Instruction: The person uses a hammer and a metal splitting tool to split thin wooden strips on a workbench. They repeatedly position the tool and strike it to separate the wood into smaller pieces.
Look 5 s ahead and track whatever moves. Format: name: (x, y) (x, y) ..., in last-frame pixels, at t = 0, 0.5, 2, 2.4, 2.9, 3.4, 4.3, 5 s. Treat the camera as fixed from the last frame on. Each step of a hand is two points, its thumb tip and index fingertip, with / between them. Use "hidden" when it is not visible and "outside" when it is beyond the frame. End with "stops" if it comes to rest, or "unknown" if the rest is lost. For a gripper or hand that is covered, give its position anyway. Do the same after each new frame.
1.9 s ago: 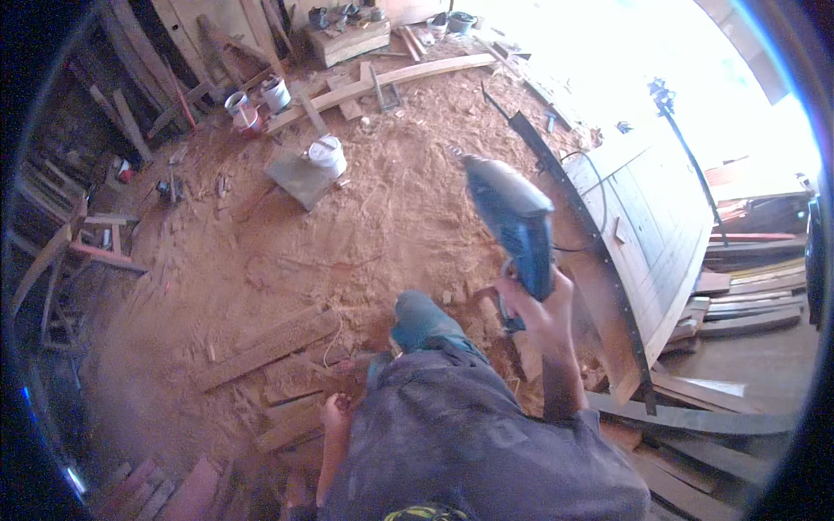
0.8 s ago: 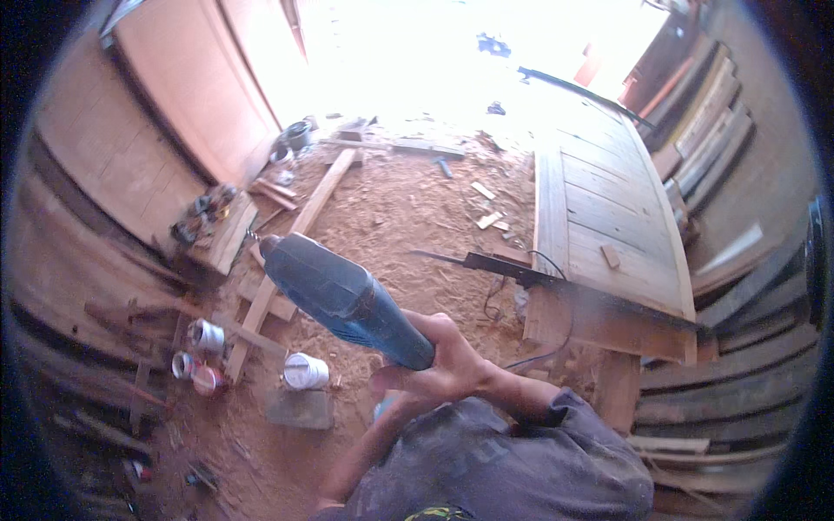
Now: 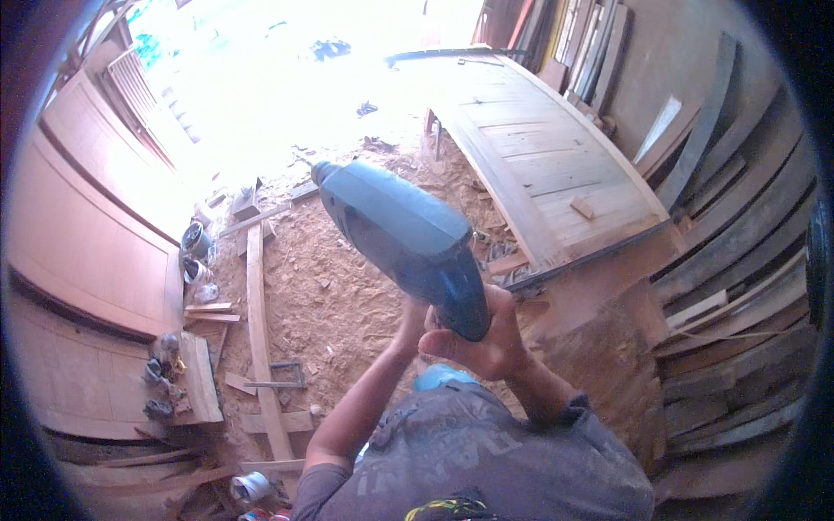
blue corded electric drill: (407, 237) (361, 195) (413, 158) (411, 140) (403, 143) (418, 171) (453, 151) (453, 151)
left hand: (444, 292)/(444, 288) (338, 342)/(327, 350) (328, 161)/(324, 168) (348, 147)/(342, 153) (348, 166)/(343, 169) (388, 181)/(386, 183) (369, 189)/(369, 192) (337, 168)/(339, 173)
right hand: (420, 342)/(436, 320) (354, 223)/(364, 222) (414, 172)/(417, 184) (418, 154)/(420, 164) (406, 159)/(417, 164) (429, 183)/(435, 182) (370, 204)/(371, 208) (421, 187)/(423, 192)

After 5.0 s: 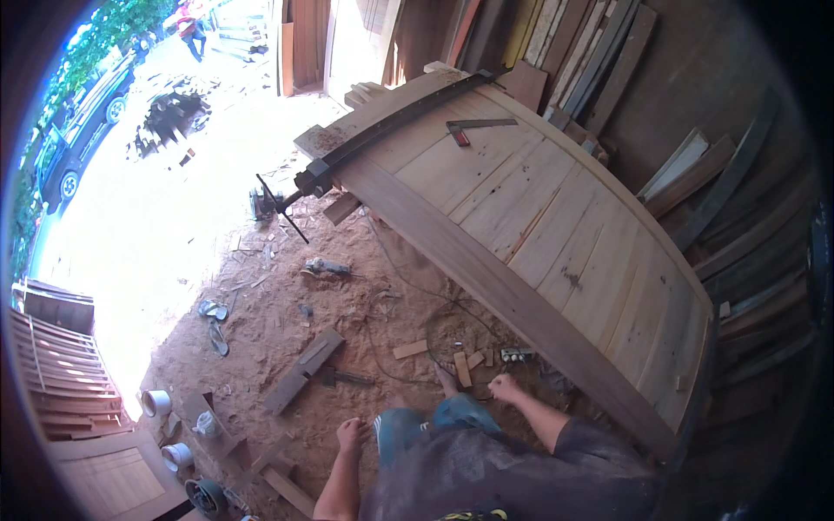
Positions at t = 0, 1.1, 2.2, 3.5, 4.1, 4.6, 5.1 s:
left hand: (358, 418)/(361, 418) (348, 436)/(351, 435) (258, 349)/(262, 352) (245, 153)/(248, 160) (285, 130)/(284, 137) (292, 142)/(293, 143) (293, 136)/(295, 136)
right hand: (485, 385)/(488, 388) (430, 348)/(433, 354) (344, 165)/(352, 176) (360, 229)/(369, 244) (321, 143)/(323, 152) (329, 144)/(326, 149) (365, 208)/(366, 215)

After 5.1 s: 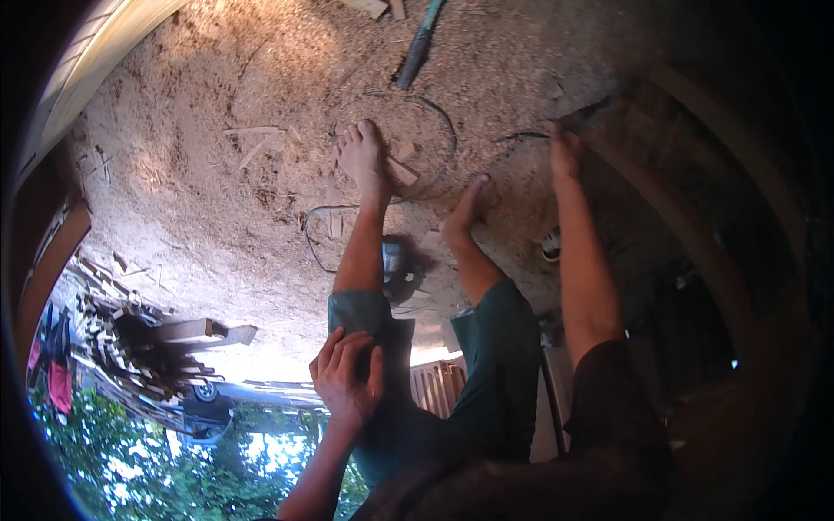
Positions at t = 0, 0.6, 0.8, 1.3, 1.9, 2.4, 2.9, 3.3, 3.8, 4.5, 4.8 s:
hammer with green and black handle: (425, 33) (434, 22) (419, 33) (242, 248) hidden hidden (725, 501) (749, 428) (752, 446) stops
wide metal chisel: (584, 116) (597, 112) (576, 113) (547, 111) hidden hidden (696, 518) (659, 509) outside hidden outside
long thin wooden strip: hidden (510, 130) (500, 129) (492, 152) hidden outside (715, 467) (657, 465) (645, 488) (576, 458) (652, 511)
left hand: (375, 348)/(369, 339) (433, 66)/(412, 55) (409, 78)/(397, 83) (295, 272)/(299, 290) outside/(393, 520) outside (665, 509)/(666, 495) (738, 417)/(740, 397) (719, 480)/(735, 457) unknown
right hand: (549, 126)/(551, 127) (562, 119)/(564, 126) (545, 112)/(553, 117) (497, 144)/(508, 133) outside outside (689, 506)/(696, 488) (659, 478)/(656, 470) (649, 502)/(649, 494) outside outside

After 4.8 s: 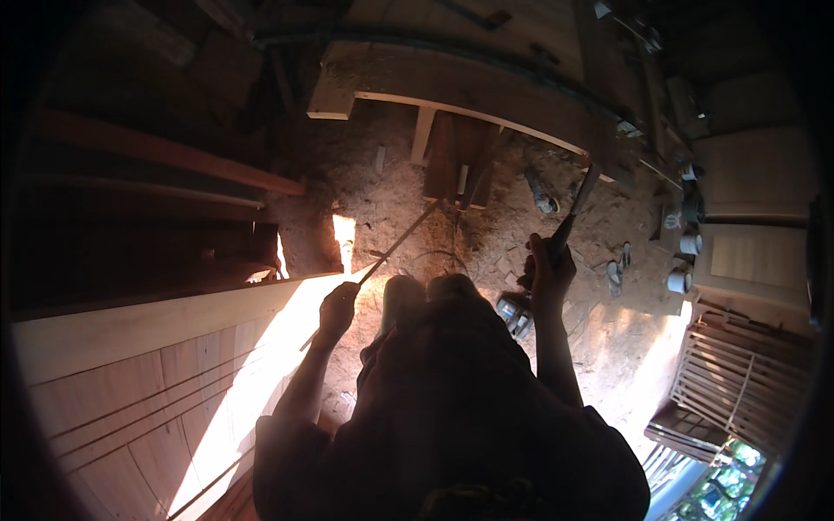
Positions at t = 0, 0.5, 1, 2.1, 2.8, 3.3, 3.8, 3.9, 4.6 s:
wide metal chisel: (571, 216) (567, 225) (563, 243) (412, 213) (415, 215) (429, 204) (417, 224) (423, 211) (430, 210)
long thin wooden strip: (382, 260) (381, 233) (380, 203) (373, 229) (373, 238) (374, 237) (370, 240) (372, 237) (381, 240)
left hand: (353, 291)/(354, 291) (327, 271)/(326, 272) (357, 244)/(351, 244) (342, 253)/(336, 268) (348, 257)/(342, 275) (340, 265)/(336, 282) (345, 262)/(335, 278) (346, 261)/(336, 277) (339, 287)/(344, 279)
right hand: (534, 238)/(537, 249) (537, 245)/(537, 253) (539, 266)/(542, 261) (396, 241)/(414, 219) (407, 228)/(418, 208) (402, 232)/(416, 203) (401, 247)/(410, 233) (401, 238)/(412, 222) (404, 234)/(415, 219)

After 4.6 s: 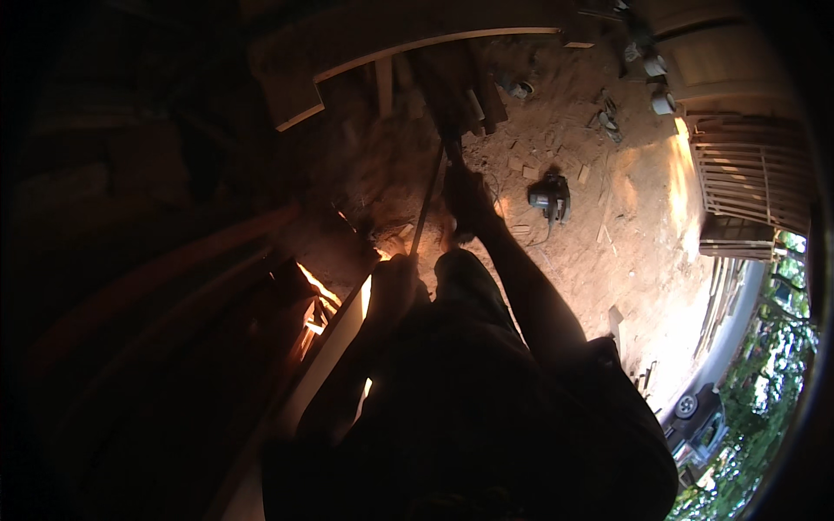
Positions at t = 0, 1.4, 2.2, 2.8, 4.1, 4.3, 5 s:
wide metal chisel: (455, 151) (451, 170) (456, 152) (458, 150) (463, 152) (463, 157) (461, 148)
left hand: (414, 275)/(414, 265) (418, 270)/(412, 270) (415, 250)/(420, 272) (419, 262)/(414, 272) (416, 260)/(416, 272) (411, 250)/(420, 265) (414, 250)/(415, 271)
right hand: (444, 187)/(445, 168) (453, 195)/(455, 163) (447, 196)/(450, 154) (448, 183)/(455, 143) (451, 184)/(454, 152) (453, 180)/(456, 143) (453, 187)/(451, 168)

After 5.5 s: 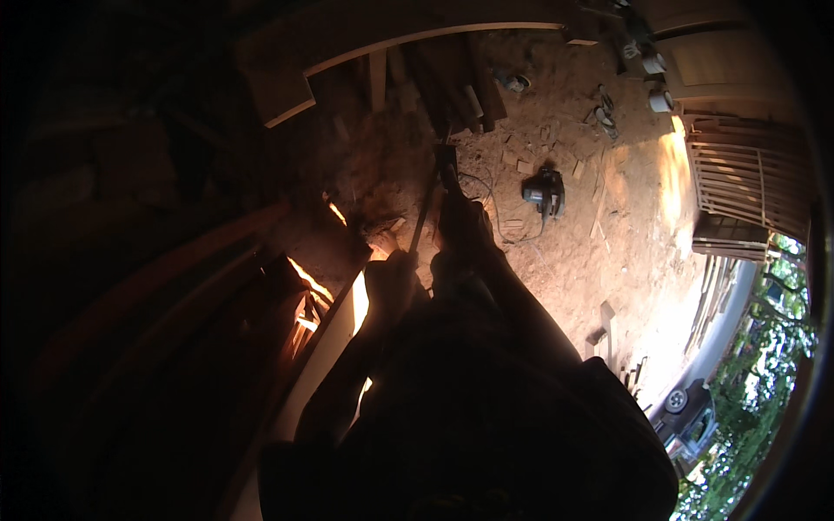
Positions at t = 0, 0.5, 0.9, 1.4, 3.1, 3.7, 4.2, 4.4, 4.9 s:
wide metal chisel: (450, 173) (446, 163) (443, 168) (456, 143) (443, 171) (452, 142) (446, 162) (454, 146) (451, 159)
left hand: (412, 264)/(410, 264) (406, 238)/(418, 252) (406, 244)/(414, 260) (413, 272)/(411, 258) (409, 269)/(409, 257) (411, 260)/(415, 258) (413, 261)/(413, 248) (410, 256)/(413, 244) (414, 258)/(412, 252)
right hand: (451, 191)/(451, 163) (448, 182)/(451, 143) (440, 186)/(446, 179) (440, 186)/(445, 166) (443, 186)/(448, 182) (441, 184)/(444, 184) (448, 183)/(451, 182) (443, 180)/(445, 175) (449, 185)/(452, 184)

